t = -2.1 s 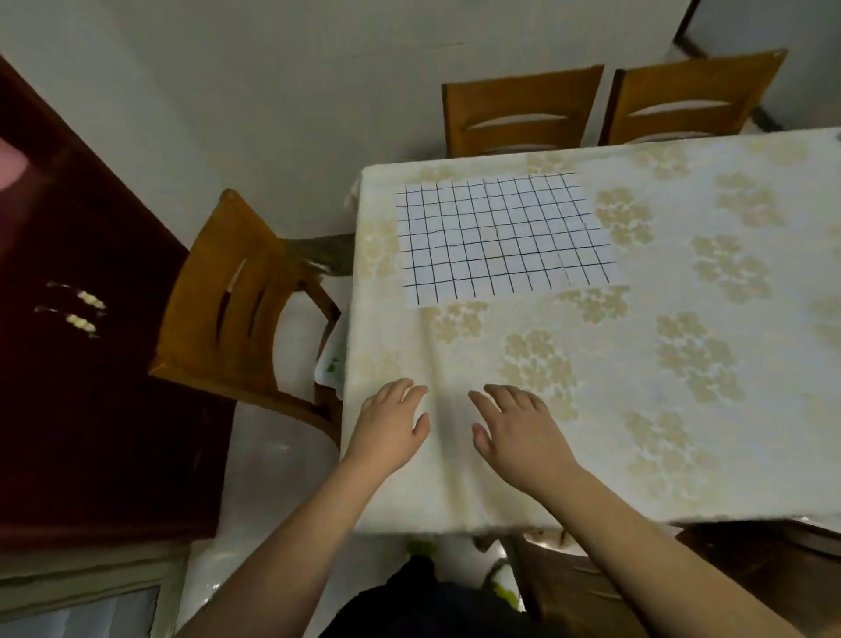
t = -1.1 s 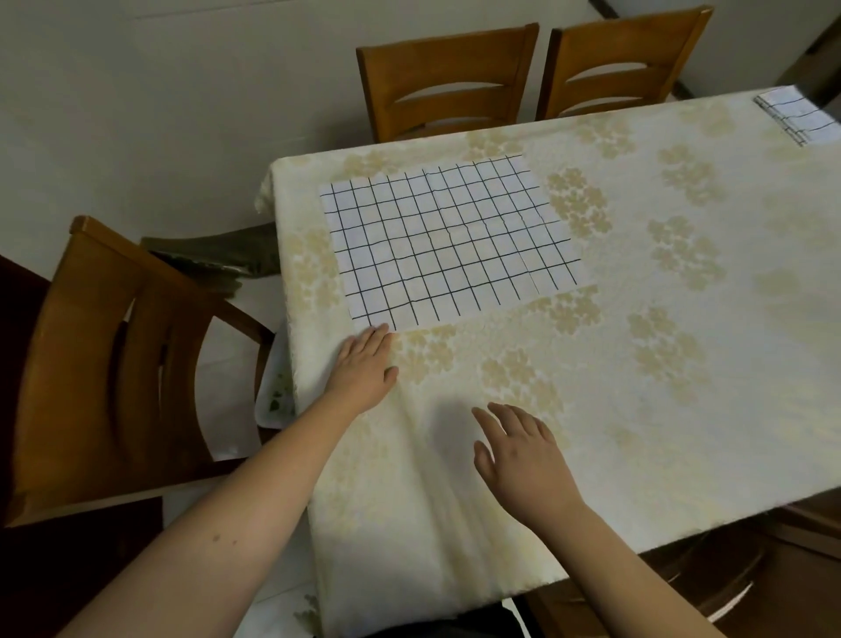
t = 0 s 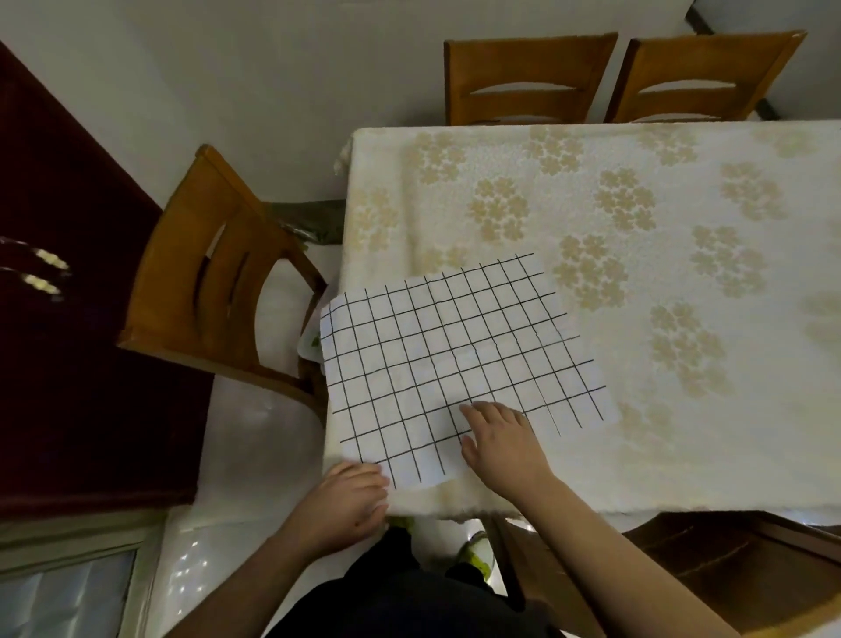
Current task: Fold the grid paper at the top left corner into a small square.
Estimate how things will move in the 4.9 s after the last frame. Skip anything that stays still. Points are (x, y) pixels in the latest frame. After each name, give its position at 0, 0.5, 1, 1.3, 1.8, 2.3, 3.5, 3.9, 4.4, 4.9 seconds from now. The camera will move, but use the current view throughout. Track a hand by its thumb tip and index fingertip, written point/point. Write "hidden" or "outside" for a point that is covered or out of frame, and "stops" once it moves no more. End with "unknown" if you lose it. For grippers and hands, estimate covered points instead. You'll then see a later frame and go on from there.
white grid paper: (460, 366) (459, 366) (456, 367) (456, 368) (462, 357) (454, 367) (488, 383) stops
left hand: (386, 514)/(389, 504) (412, 425)/(407, 426) (396, 391)/(397, 379) (398, 381)/(396, 379) (393, 365)/(399, 366) (395, 353)/(407, 342) (382, 430)/(395, 420) (465, 437)/(470, 419) (555, 459)/(554, 418) (536, 453)/(546, 428)
right hand: (469, 447)/(468, 423) (471, 386)/(466, 361) (487, 357)/(480, 346) (485, 357)/(480, 350) (507, 350)/(498, 347) (516, 347)/(518, 339) (617, 446)/(609, 422) (623, 427)/(634, 422) (630, 424)/(620, 435) (637, 429)/(637, 435)

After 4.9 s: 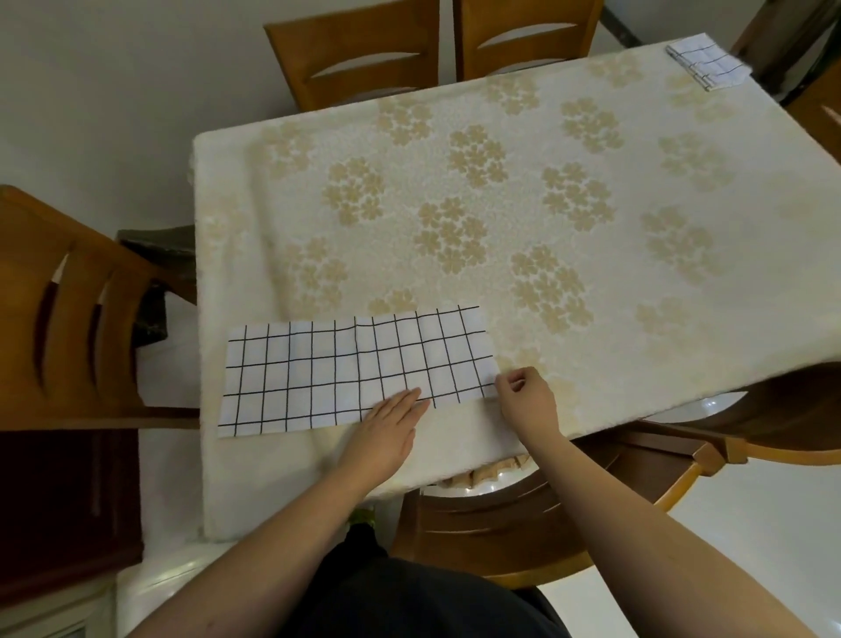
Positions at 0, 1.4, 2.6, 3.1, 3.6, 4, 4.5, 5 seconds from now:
white grid paper: (359, 368) (347, 363) (305, 347) (304, 284) (329, 379) (343, 404) (346, 407) (353, 408)
left hand: (412, 424)/(424, 397) (345, 420)/(350, 415) (234, 325)/(227, 307) (218, 278)/(220, 259) (279, 424)/(284, 422) (293, 478)/(302, 457) (301, 480)/(305, 474) (294, 419)/(287, 412)
right hand: (501, 377)/(505, 382) (372, 353)/(369, 344) (344, 288)/(336, 269) (371, 250)/(368, 234) (397, 421)/(401, 419) (396, 464)/(396, 462) (370, 468)/(373, 439) (414, 405)/(420, 389)

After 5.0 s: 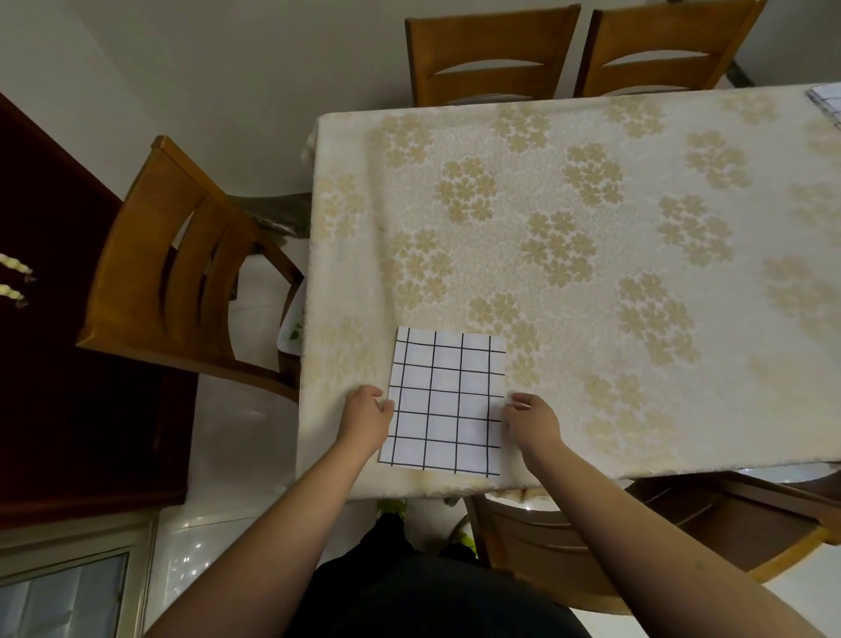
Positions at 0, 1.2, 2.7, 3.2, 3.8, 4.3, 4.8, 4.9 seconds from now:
white grid paper: (445, 400) (452, 412) (443, 384) (443, 390) (447, 397) (444, 405) (447, 381) (450, 387)
left hand: (388, 399)/(379, 391) (404, 403)/(394, 415) (390, 398)/(392, 398) (387, 394)/(385, 401) (394, 389)/(397, 397) (396, 400)/(397, 389) (398, 381)/(400, 368) (396, 379)/(401, 369)
right hand: (508, 409)/(513, 395) (499, 396)/(505, 406) (489, 411)/(486, 423) (487, 415)/(494, 437) (487, 416)/(502, 433) (484, 412)/(504, 413) (491, 394)/(491, 384) (489, 398)/(488, 389)

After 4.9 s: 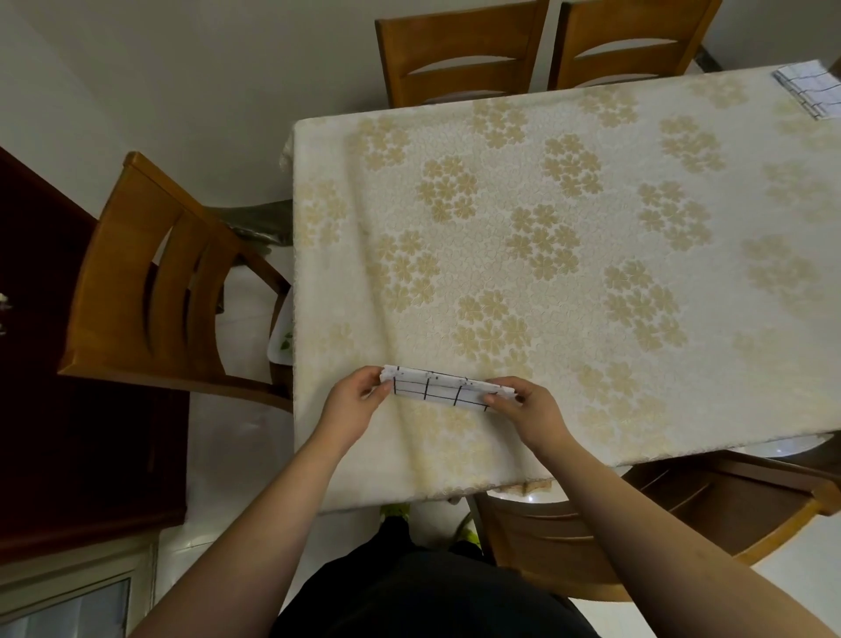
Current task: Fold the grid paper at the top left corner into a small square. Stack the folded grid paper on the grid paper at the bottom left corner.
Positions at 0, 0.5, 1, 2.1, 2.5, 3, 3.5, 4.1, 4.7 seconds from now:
white grid paper: (444, 388) (454, 399) (484, 408) (550, 530) outside outside outside outside outside
left hand: (389, 384)/(394, 373) (399, 377)/(400, 380) (425, 392)/(430, 387) (483, 475)/(487, 472) (625, 557)/(628, 552) outside outside outside outside
right hand: (484, 396)/(483, 387) (499, 399)/(495, 394) (530, 406)/(526, 414) (615, 565)/(608, 557) outside outside outside outside outside

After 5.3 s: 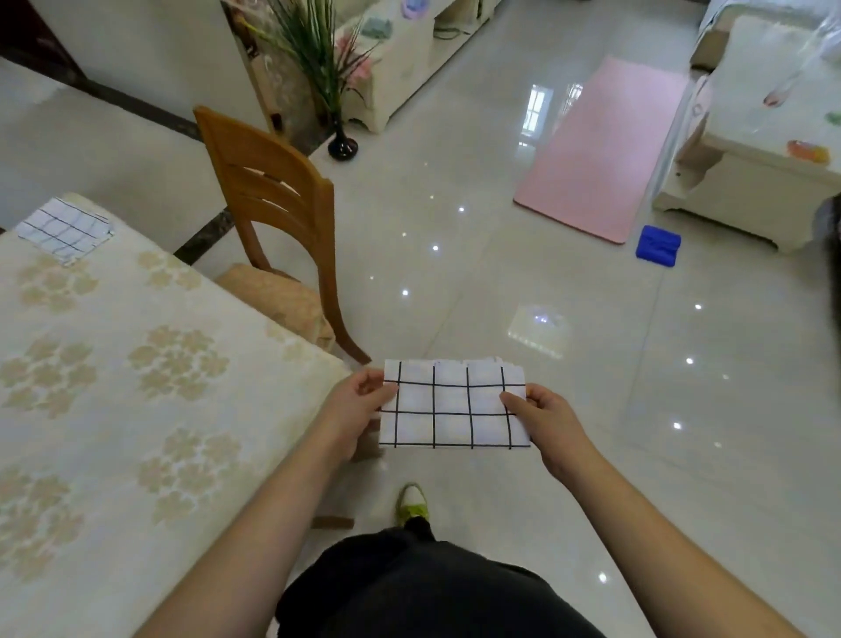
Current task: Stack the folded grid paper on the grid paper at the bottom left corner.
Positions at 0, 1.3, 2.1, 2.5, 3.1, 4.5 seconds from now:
white grid paper: (453, 404) (433, 164) (347, 98) (318, 72) (236, 62) (64, 115)
left hand: (394, 386)/(397, 379) (390, 164)/(391, 163) (310, 101)/(310, 100) (286, 72)/(286, 73) (205, 65)/(208, 72) (64, 123)/(60, 131)
right hand: (503, 396)/(499, 398) (460, 144)/(458, 150) (368, 80)/(368, 87) (336, 58)/(337, 62) (247, 45)/(246, 47) (45, 101)/(44, 107)

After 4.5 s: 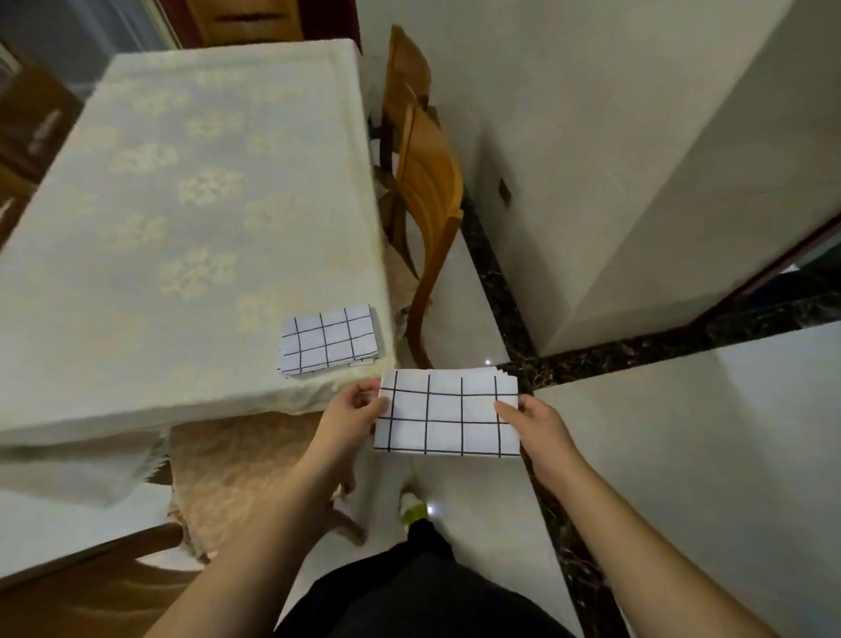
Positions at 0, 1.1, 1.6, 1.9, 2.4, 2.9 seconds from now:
white grid paper: (447, 413) (332, 337) stops
left hand: (387, 398)/(386, 388) (278, 339)/(273, 332) (274, 342)/(268, 336) (279, 337)/(267, 326) (316, 348)/(305, 324) (313, 351)/(295, 324)
right hand: (495, 405)/(491, 401) (368, 320)/(364, 317) (361, 326)/(371, 330) (355, 300)/(361, 301) (334, 347)/(341, 327) (337, 352)/(345, 321)

